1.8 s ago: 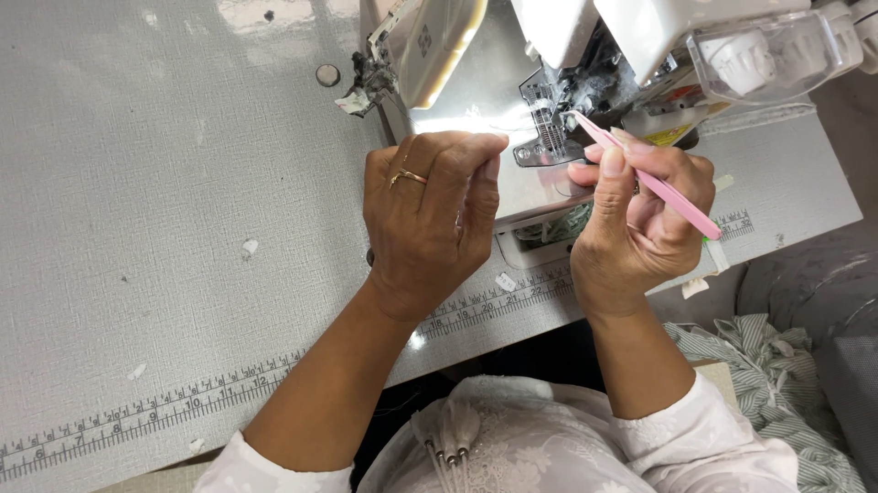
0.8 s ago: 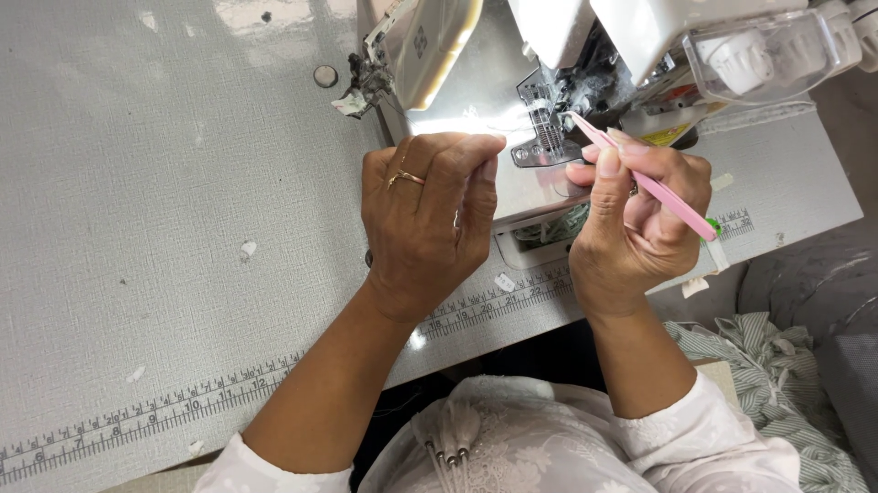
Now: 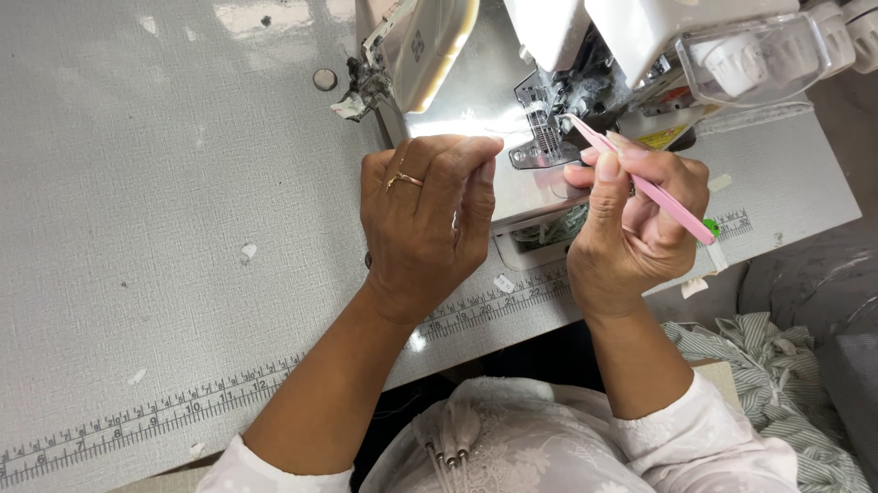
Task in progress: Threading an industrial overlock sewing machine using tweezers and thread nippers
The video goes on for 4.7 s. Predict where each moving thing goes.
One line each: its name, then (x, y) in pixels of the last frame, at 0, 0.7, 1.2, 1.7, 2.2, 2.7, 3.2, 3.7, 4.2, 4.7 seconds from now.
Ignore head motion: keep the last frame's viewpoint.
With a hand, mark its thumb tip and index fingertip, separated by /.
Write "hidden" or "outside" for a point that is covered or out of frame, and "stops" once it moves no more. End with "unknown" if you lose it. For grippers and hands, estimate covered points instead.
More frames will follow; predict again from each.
pink tweezers: (641, 179) (641, 177) (657, 182) (674, 207) (649, 218) (636, 223) (635, 221) (661, 190) (641, 179) (645, 177)
thin dark sewing thread: (519, 134) (520, 132) (525, 153) (530, 173) (535, 192) (531, 192) (531, 192) hidden hidden hidden
left hand: (485, 157)/(496, 145) (489, 157)/(497, 145) (493, 158)/(504, 143) (516, 167)/(531, 143) (527, 175)/(526, 175) (521, 169)/(516, 172) (523, 169)/(518, 173) (522, 164)/(528, 138) (522, 167)/(520, 135) (523, 169)/(520, 136)
right hand: (615, 157)/(626, 156) (615, 156)/(623, 156) (633, 162)/(650, 161) (650, 202)/(674, 200) (627, 214)/(647, 214) (608, 219)/(634, 219) (610, 216)/(631, 221) (636, 168)/(647, 173) (620, 150)/(616, 150) (621, 148)/(623, 150)

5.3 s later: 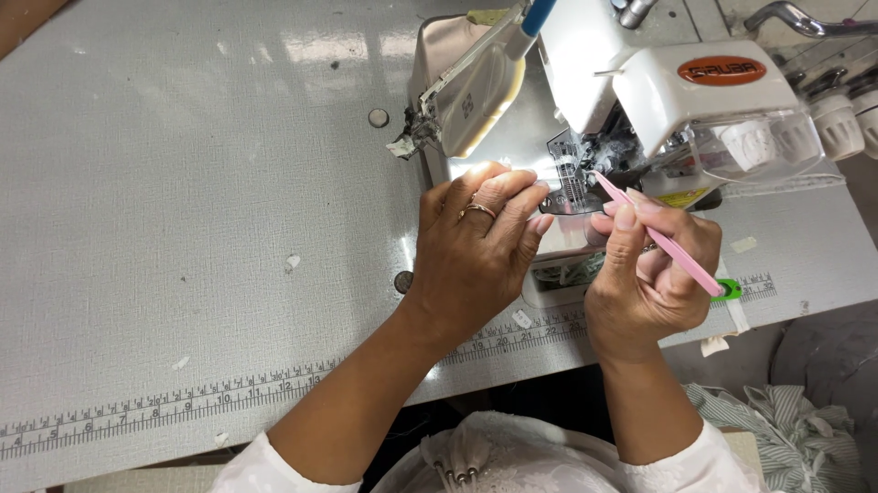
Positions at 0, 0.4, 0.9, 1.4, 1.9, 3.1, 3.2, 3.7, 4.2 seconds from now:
pink tweezers: (656, 234) (655, 234) (655, 234) (654, 234) (653, 234) (675, 263) (669, 274) (650, 283) (640, 283)
thin dark sewing thread: hidden hidden hidden hidden hidden hidden (563, 239) (545, 234) (537, 241)
left hand: (547, 214)/(545, 186) (547, 215)/(546, 186) (547, 215)/(548, 186) (548, 215)/(546, 187) (547, 215)/(546, 186) (538, 212)/(543, 186) (539, 210)/(545, 193) (542, 217)/(536, 222) (535, 212)/(529, 217)
right hand: (637, 206)/(636, 208) (633, 204)/(634, 211) (638, 208)/(637, 210) (633, 208)/(638, 207) (634, 208)/(640, 209) (650, 244)/(664, 247) (646, 261)/(665, 266) (626, 272)/(647, 283) (614, 277)/(643, 280)

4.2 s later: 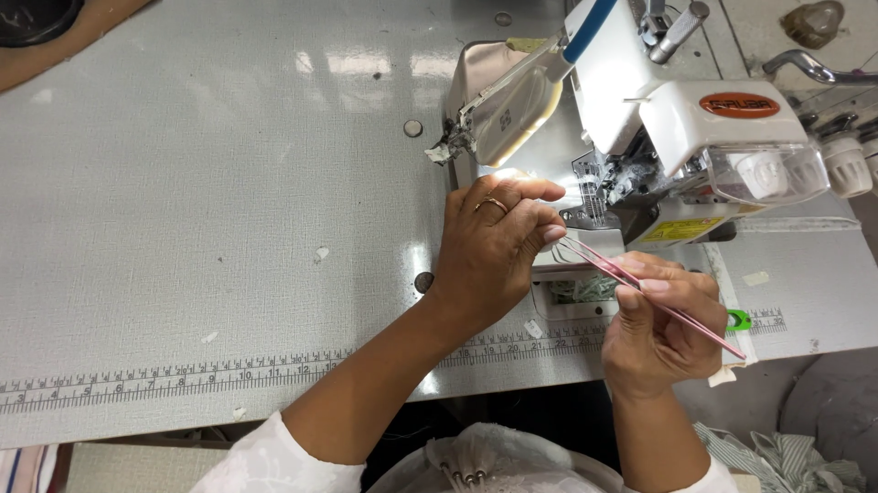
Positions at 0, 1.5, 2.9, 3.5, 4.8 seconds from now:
pink tweezers: (653, 296) (693, 252) (679, 236) stops
left hand: (558, 222)/(552, 227) (522, 175)/(498, 114) (590, 252)/(578, 198) stops
right hand: (628, 289)/(656, 293) (666, 226)/(681, 232) (661, 214)/(661, 220) (662, 217)/(660, 221) (656, 211)/(656, 215)

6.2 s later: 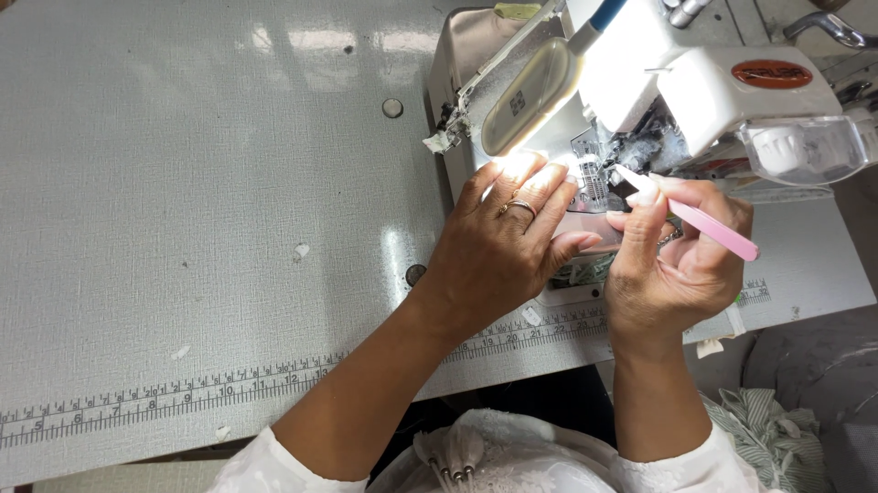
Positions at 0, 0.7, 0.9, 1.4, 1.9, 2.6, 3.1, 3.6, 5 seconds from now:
right hand: (668, 190)/(669, 193) (670, 191)/(667, 191) (667, 188)/(670, 188) (666, 192)/(671, 190) (662, 192)/(666, 195) (675, 196)/(687, 195) (668, 200)/(688, 205) (655, 203)/(663, 203) (662, 202)/(673, 206)

